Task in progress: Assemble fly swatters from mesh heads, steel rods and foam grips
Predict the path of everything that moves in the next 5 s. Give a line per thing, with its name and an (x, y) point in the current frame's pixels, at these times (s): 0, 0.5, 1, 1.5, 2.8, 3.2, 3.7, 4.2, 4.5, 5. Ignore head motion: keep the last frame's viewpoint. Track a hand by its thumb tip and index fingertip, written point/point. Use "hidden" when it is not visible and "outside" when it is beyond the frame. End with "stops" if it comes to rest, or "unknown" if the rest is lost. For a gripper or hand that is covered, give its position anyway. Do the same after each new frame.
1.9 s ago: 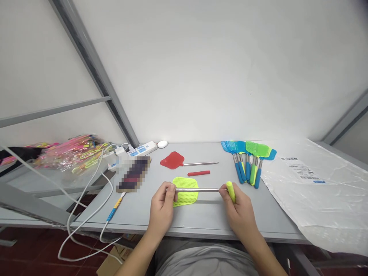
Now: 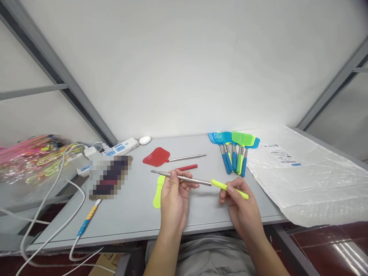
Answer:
neon yellow mesh swatter head: (159, 193) (159, 193) (159, 193) (181, 188) (161, 193) (179, 202) (195, 191) (209, 178) (213, 168) (228, 154)
telescopic steel rod: (182, 178) (179, 179) (189, 179) (180, 187) (114, 186) (160, 178) (174, 181) (174, 179) (181, 177) (205, 186)
neon yellow foam grip: (230, 189) (228, 190) (222, 194) (216, 200) (138, 210) (153, 192) (164, 193) (163, 192) (168, 194) hidden
left hand: (175, 172)/(182, 175) (175, 174)/(183, 177) (191, 178)/(204, 182) (161, 179)/(176, 182) (126, 185)/(138, 187) (160, 185)/(163, 189) (170, 188)/(173, 191) (172, 187)/(173, 189) (180, 188)/(180, 187) (201, 195)/(204, 189)
right hand: (229, 186)/(230, 191) (228, 187)/(230, 191) (220, 193)/(218, 192) (212, 201)/(211, 197) (166, 205)/(168, 184) (180, 219)/(186, 195) (199, 202)/(204, 186) (214, 191)/(217, 174) (216, 191)/(225, 170) (208, 206)/(230, 170)

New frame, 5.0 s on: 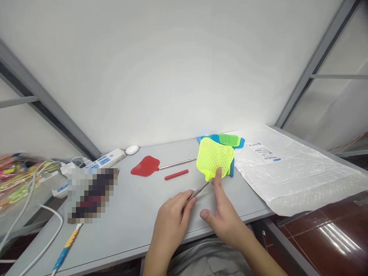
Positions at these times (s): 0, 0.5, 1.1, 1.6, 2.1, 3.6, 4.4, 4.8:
neon yellow mesh swatter head: (214, 158) (217, 158) (218, 158) (225, 162) (222, 161) (229, 173) (237, 176) (236, 175)
right hand: (200, 212)/(219, 172) (200, 213)/(220, 172) (198, 214)/(215, 173) (212, 204)/(211, 179) (218, 197)/(213, 177) (218, 180)/(217, 178) (221, 183)/(221, 179) (220, 183)/(221, 175)

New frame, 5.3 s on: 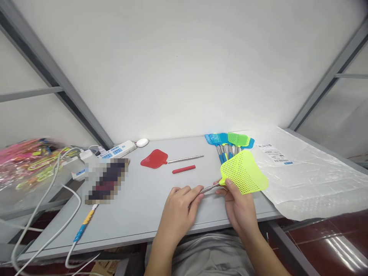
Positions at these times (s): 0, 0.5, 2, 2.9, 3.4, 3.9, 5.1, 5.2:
neon yellow mesh swatter head: (244, 172) (242, 172) (243, 172) (253, 173) (259, 177) (262, 178) (266, 189) (269, 192)
telescopic steel rod: (209, 189) (209, 189) (211, 184) (214, 185) (218, 188) (223, 190) (224, 199) (224, 200)
neon yellow foam grip: hidden hidden (168, 201) (188, 192) (193, 194) (197, 198) (176, 210) (177, 210)
left hand: (200, 196)/(205, 189) (201, 196)/(206, 192) (205, 188)/(202, 195) (193, 189)/(187, 193) (190, 185)/(180, 208) (202, 200)/(195, 205) (219, 202)/(225, 192) (220, 202)/(226, 193)
right hand: (227, 180)/(227, 176) (227, 179)/(225, 177) (228, 178)/(227, 173) (243, 177)/(237, 177) (241, 180)/(243, 201) (238, 181)/(235, 197) (230, 195)/(227, 219) (228, 196)/(225, 216)

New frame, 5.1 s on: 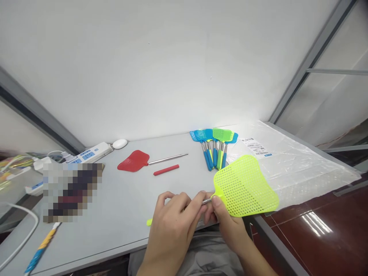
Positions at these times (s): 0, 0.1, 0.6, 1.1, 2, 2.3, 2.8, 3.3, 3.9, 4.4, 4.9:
neon yellow mesh swatter head: (245, 187) (248, 189) (243, 187) (259, 184) (296, 177) (312, 180) (332, 167) (344, 166) hidden hidden hidden
telescopic steel rod: (205, 202) (205, 203) (204, 198) (202, 194) (225, 193) (230, 195) (212, 181) (235, 182) (243, 187) (234, 186) (242, 188)
neon yellow foam grip: (151, 222) (152, 221) (147, 225) (133, 218) (146, 215) (138, 214) (98, 198) (120, 201) (73, 208) (88, 206) (101, 204)
left hand: (199, 205)/(205, 194) (200, 205)/(207, 194) (195, 206)/(203, 203) (184, 202)/(189, 202) (197, 200)/(198, 204) (193, 201)/(192, 206) (155, 189)/(156, 191) (175, 192)/(176, 192) (129, 196)/(133, 202) (93, 197)/(107, 206) (143, 192)/(145, 204)
right hand: (211, 197)/(208, 221) (208, 198)/(206, 219) (203, 196)/(208, 212) unknown

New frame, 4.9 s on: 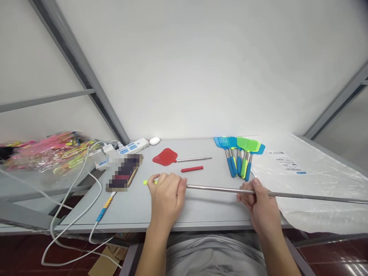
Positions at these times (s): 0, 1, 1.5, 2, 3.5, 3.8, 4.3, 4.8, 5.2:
neon yellow mesh swatter head: hidden outside outside outside outside outside outside (351, 187) (362, 188)
telescopic steel rod: (270, 194) (252, 194) (221, 194) (223, 193) (276, 187) (298, 193) (253, 187) (252, 190) (257, 191)
neon yellow foam grip: (149, 182) hidden hidden (110, 182) (178, 189) (194, 192) (156, 186) (161, 191) (168, 193)
left hand: (178, 180)/(178, 191) (135, 176)/(141, 186) unknown
right hand: (255, 179)/(256, 202) (318, 185)/(323, 210) (316, 185)/(301, 201) (315, 188)/(309, 205) (256, 186)/(252, 187) (231, 192)/(228, 190) (247, 186)/(243, 185) (245, 188)/(243, 188) (242, 189)/(239, 190)

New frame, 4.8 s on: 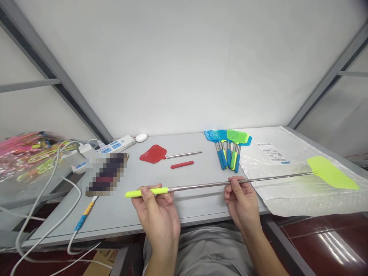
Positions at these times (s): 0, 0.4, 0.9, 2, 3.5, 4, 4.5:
neon yellow mesh swatter head: (331, 172) (340, 172) (358, 179) (292, 181) (257, 159) (227, 137) (219, 133)
telescopic steel rod: (240, 182) (245, 183) (257, 186) (201, 187) (217, 187) (210, 168) (208, 169)
neon yellow foam grip: (147, 192) (154, 193) (166, 191) (115, 195) (192, 202) (199, 192) (203, 198)
left hand: (145, 189)/(150, 190) (153, 190)/(159, 190) (162, 189)/(171, 189) (115, 190)/(124, 191) (176, 185)/(183, 193) (207, 190)/(202, 187) (204, 187)/(209, 183)
right hand: (234, 180)/(232, 181) (231, 181)/(228, 183) (225, 187)/(220, 185) (274, 177)/(260, 170) (236, 168)/(216, 165) (212, 166)/(198, 163) (201, 173)/(191, 178)

